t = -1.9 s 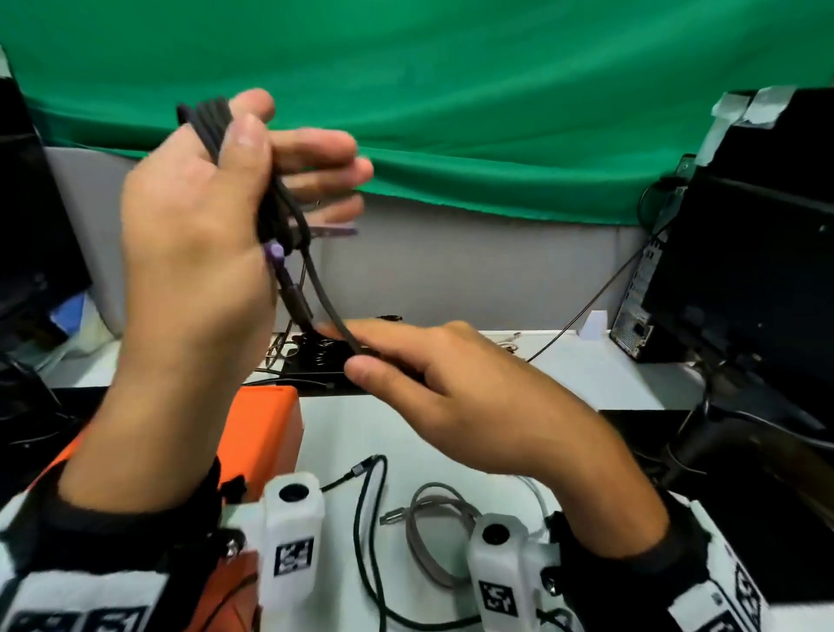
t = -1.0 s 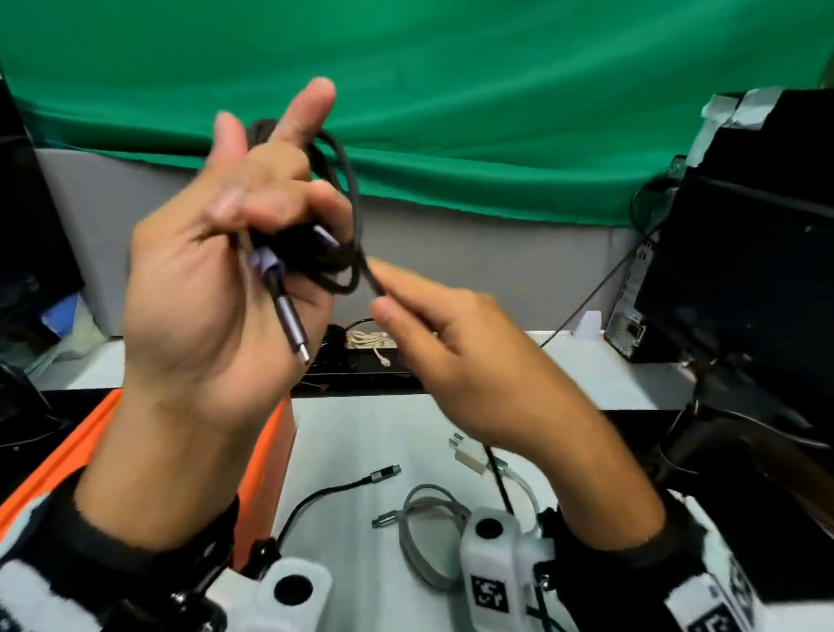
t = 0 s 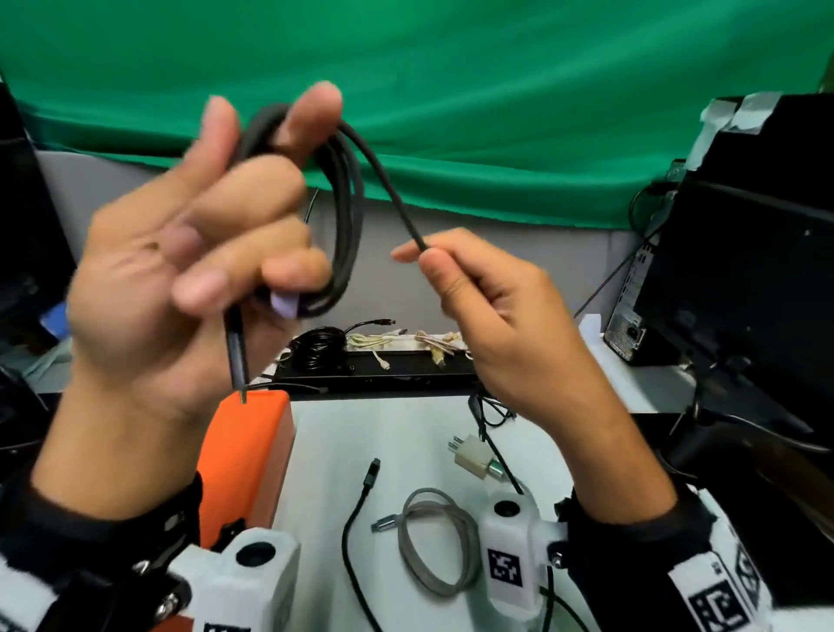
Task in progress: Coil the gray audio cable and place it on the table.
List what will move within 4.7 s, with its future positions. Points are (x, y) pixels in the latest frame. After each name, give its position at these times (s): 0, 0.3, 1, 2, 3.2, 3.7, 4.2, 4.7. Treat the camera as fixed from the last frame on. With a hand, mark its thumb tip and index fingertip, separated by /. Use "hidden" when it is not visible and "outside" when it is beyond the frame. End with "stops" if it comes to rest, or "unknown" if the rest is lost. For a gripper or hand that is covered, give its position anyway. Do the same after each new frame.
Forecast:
dark gray audio cable with purple tie: (319, 215) (247, 213) (423, 261) (397, 345) (391, 357) (415, 328) (436, 347) (457, 342)
left hand: (271, 127)/(370, 133) (262, 135)/(289, 117) (377, 175)/(425, 226) (440, 341)/(467, 432) (409, 253)/(408, 355) (421, 228)/(411, 302) (414, 269)/(405, 322) (399, 254)/(406, 283)
right hand: (429, 256)/(398, 263) (320, 369)/(330, 395) (482, 211)/(477, 229) (480, 255)/(480, 298) (394, 283)/(353, 290) (436, 230)/(398, 250) (425, 264)/(400, 274) (454, 218)/(374, 218)

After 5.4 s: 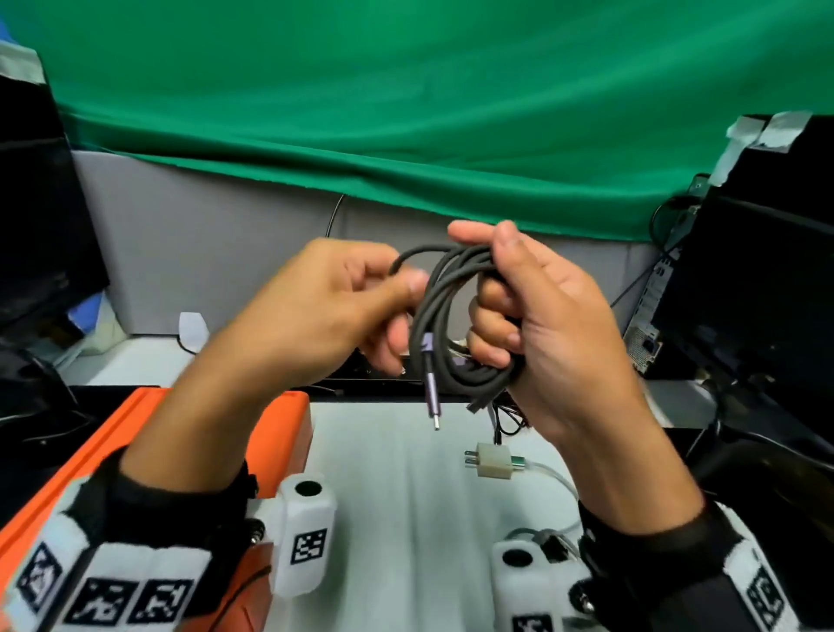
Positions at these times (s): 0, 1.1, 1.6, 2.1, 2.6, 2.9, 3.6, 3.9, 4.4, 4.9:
dark gray audio cable with purple tie: (459, 319) (486, 301) (504, 292) (502, 306) (532, 370) (500, 313) (459, 326) (455, 341) (489, 359) (455, 312)
left hand: (424, 280)/(411, 315) (454, 355)/(432, 368) (475, 292)/(449, 275) (482, 293)/(460, 288) (437, 252)/(423, 267) (484, 305)/(480, 318) (460, 292)/(449, 289) (427, 293)/(435, 280) (492, 311)/(459, 323) (446, 290)/(402, 320)
right hand: (498, 229)/(455, 231) (549, 222)/(510, 216) (564, 213)/(512, 202) (544, 230)/(490, 223) (539, 282)/(480, 275) (517, 247)/(489, 250) (469, 253)/(438, 258) (452, 263)/(441, 272) (492, 261)/(492, 281) (489, 297)/(466, 250)

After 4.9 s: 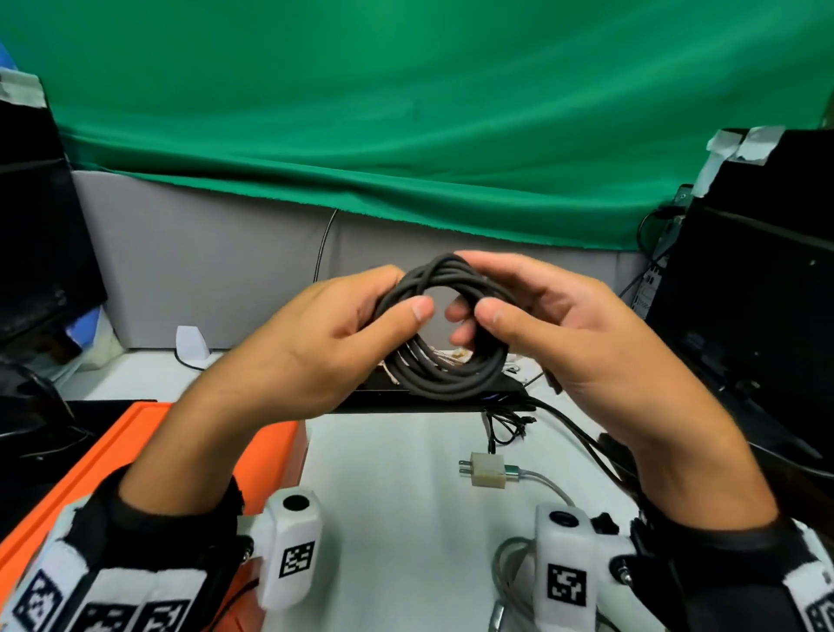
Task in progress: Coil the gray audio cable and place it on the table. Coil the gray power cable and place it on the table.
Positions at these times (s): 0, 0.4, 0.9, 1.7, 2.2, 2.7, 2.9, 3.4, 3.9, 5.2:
dark gray audio cable with purple tie: (440, 326) (444, 339) hidden (408, 296) (395, 328) (421, 306) (422, 306) (365, 386) (309, 429) (349, 438)
light gray power cable with plug adapter: (519, 554) (519, 554) (519, 554) (519, 554) (519, 554) (519, 554) (519, 554) (519, 554) (519, 554) (487, 493)
left hand: (430, 306)/(390, 334) (424, 312)/(384, 338) (450, 304)/(416, 331) (388, 283)/(410, 228) (367, 297)/(382, 301) (410, 286)/(429, 267) (415, 286)/(416, 263) (369, 293)/(372, 312) (357, 319)/(362, 332) (438, 369)/(452, 365)
right hand: (472, 311)/(450, 266) (506, 321)/(485, 315) (493, 294)/(480, 284) (443, 299)/(447, 240) (461, 310)/(445, 320) (480, 288)/(468, 294) (455, 311)/(445, 310) (406, 371)/(407, 382) (364, 416)/(369, 424) (433, 385)/(437, 364)

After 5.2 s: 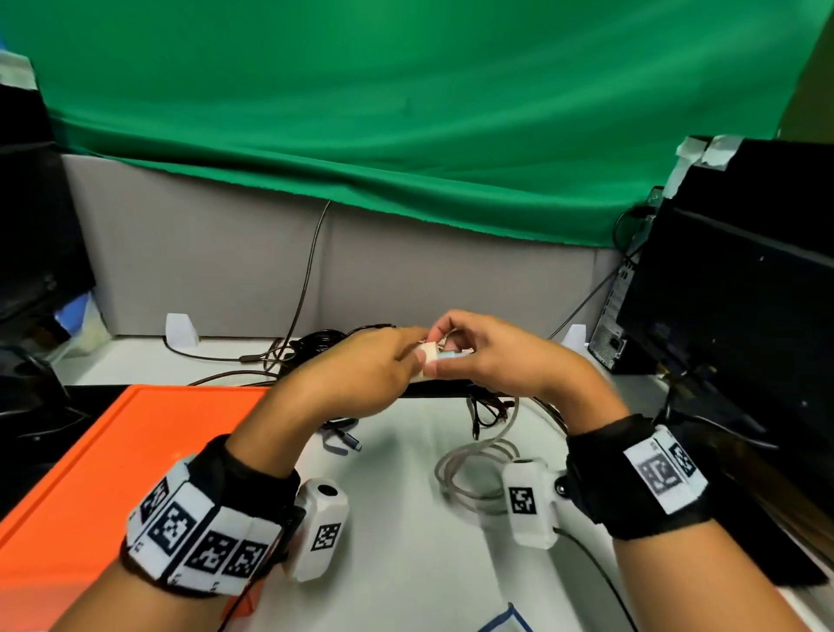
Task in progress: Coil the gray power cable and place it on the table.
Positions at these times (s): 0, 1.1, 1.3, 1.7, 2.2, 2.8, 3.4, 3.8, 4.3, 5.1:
light gray power cable with plug adapter: (476, 450) (405, 264) (420, 254) (474, 339) (447, 223) (439, 330) (402, 260) (442, 284) (453, 272) (485, 310)
left hand: (428, 352)/(441, 349) (176, 149)/(204, 178) (292, 194)/(314, 227) (401, 267)/(415, 296) (322, 192)/(387, 184) (418, 295)/(450, 291) (341, 201)/(372, 185) (437, 304)/(437, 316) (384, 215)/(440, 213) (430, 294)/(453, 352)
right hand: (423, 366)/(427, 347) (495, 298)/(518, 350) (496, 308)/(521, 350) (433, 272)/(413, 284) (487, 279)/(468, 297) (449, 332)/(444, 334) (449, 304)/(421, 283) (433, 347)/(449, 377) (509, 250)/(511, 302) (463, 283)/(498, 301)

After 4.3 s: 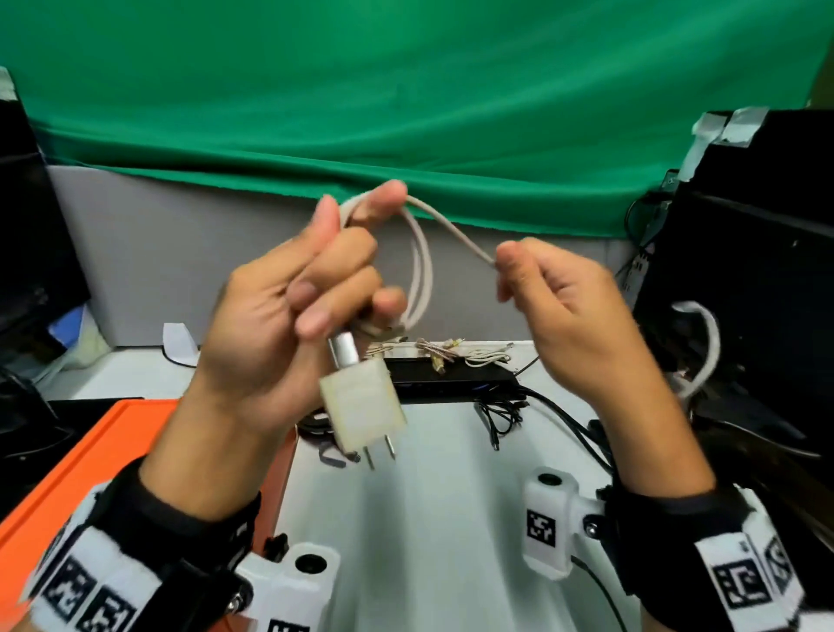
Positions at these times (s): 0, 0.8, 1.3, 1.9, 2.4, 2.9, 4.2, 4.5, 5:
light gray power cable with plug adapter: (388, 280) (401, 346) (397, 303) (403, 301) (449, 276) (441, 259) (449, 298) (439, 313) (412, 296)
left hand: (352, 212)/(415, 206) (404, 301)/(434, 366) (372, 221)/(367, 274) (372, 218)/(406, 266) (415, 264)/(433, 305) (402, 270)/(398, 236) (422, 318)/(438, 311) (413, 298)/(416, 314) (382, 279)/(381, 293)
right hand: (502, 246)/(507, 304) (442, 287)/(486, 305) (453, 241)/(423, 314) (457, 245)/(441, 311) (503, 218)/(500, 291) (490, 236)/(495, 301) (486, 242)/(477, 303) (468, 256)/(464, 313) (465, 308)/(438, 302)

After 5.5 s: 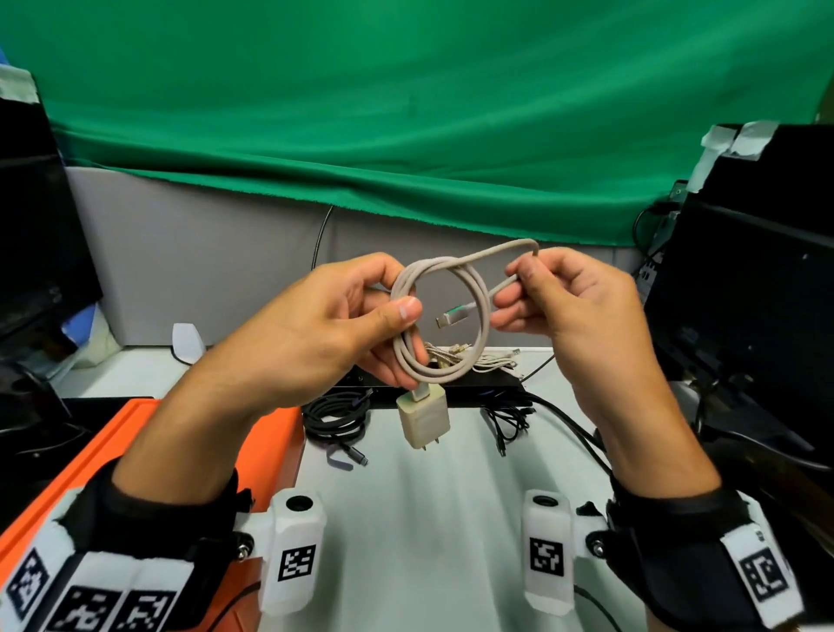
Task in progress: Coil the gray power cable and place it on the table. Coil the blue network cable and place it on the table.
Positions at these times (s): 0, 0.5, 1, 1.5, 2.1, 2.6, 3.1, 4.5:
light gray power cable with plug adapter: (440, 321) (426, 283) (401, 254) (395, 321) (398, 429) (388, 425) (376, 430) (376, 430)
blue network cable: hidden hidden hidden hidden hidden hidden outside (378, 270)
left hand: (416, 305)/(410, 317) (398, 272)/(397, 285) (372, 240)/(378, 260) (383, 297)/(362, 341) (379, 322)/(356, 355) (375, 322)/(354, 354) (393, 338)/(373, 363) (327, 224)/(316, 246)
right hand: (522, 263)/(508, 278) (431, 300)/(437, 330) (481, 289)/(444, 289) (466, 340)/(441, 337) (452, 427)/(439, 437) (430, 404)/(425, 379) outside (536, 290)/(528, 275)

